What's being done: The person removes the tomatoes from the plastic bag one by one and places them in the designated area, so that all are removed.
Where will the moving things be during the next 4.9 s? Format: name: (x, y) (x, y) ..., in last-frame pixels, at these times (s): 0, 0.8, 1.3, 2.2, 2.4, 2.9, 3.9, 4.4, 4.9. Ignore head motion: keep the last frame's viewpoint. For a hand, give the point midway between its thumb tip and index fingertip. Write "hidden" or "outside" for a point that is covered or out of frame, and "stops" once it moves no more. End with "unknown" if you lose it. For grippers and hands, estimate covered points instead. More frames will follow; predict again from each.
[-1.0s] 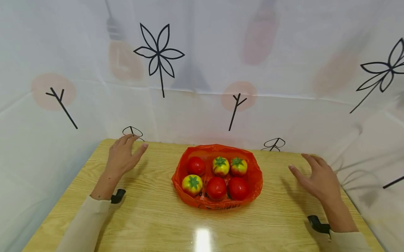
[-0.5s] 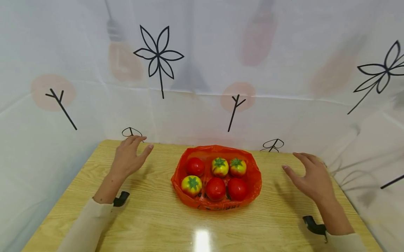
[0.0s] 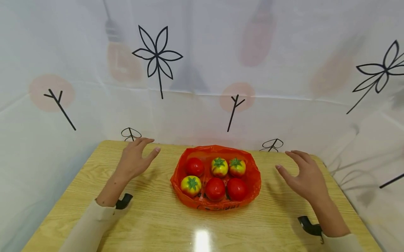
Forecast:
yellow-red tomato with green top: (237, 168) (237, 168) (237, 168) (237, 168) (237, 168) (235, 166) (235, 167) (239, 164) (250, 158)
left hand: (161, 145) (178, 150) (189, 151) (193, 153) (192, 153) stops
right hand: (288, 161) (271, 161) (258, 163) (238, 167) (238, 168) (236, 168) (235, 166) (238, 163) (251, 157)

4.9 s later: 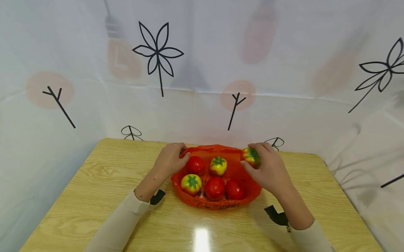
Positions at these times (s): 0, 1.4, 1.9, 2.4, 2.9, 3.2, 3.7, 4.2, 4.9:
yellow-red tomato with green top: (251, 157) (271, 151) (271, 155) (270, 159) stops
right hand: (252, 156) (273, 151) (273, 154) (272, 158) (272, 158) (272, 157) (270, 153) (265, 152) (251, 154)

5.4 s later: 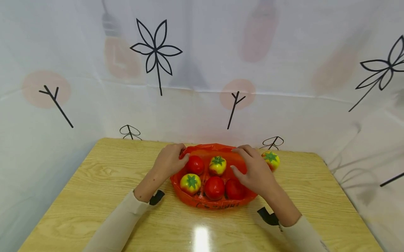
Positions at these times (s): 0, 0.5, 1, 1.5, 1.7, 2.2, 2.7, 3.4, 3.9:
yellow-red tomato with green top: (217, 166) (217, 166) (217, 167) (225, 168) (225, 168) (225, 169) (228, 168) (241, 163) (254, 160)
right hand: (238, 160) (227, 163) (221, 168) (224, 172) (225, 172) (224, 171) (226, 170) (241, 166) (254, 162)

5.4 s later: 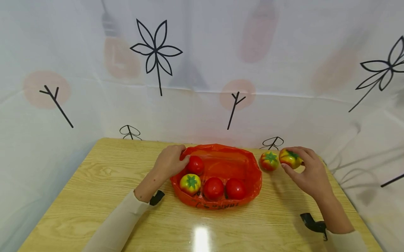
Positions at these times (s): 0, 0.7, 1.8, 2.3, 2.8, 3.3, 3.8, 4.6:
right hand: (291, 159) (295, 160) (293, 163) (293, 162) (286, 158) (264, 159) (243, 163) (221, 167)

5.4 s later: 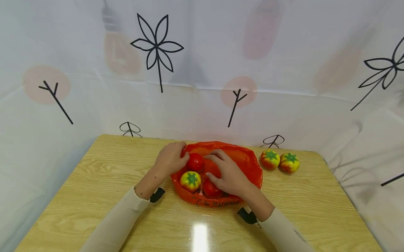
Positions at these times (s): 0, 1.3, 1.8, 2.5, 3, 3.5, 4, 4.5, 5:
red tomato: (195, 162) (194, 163) (199, 165) (203, 163) (207, 162) (214, 161) (226, 163) (238, 163) (250, 162)
right hand: (210, 167) (200, 165) (202, 167) (205, 164) (209, 163) (215, 163) (228, 165) (242, 166) (252, 165)

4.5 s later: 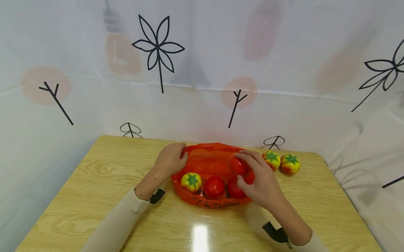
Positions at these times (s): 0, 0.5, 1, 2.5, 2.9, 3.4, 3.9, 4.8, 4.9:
red tomato: (239, 165) (251, 163) (260, 161) (295, 154) (302, 154) (307, 155) (312, 157) (313, 163) (312, 163)
right hand: (243, 167) (253, 166) (265, 162) (300, 155) (307, 154) (313, 155) (317, 156) (318, 162) (317, 163)

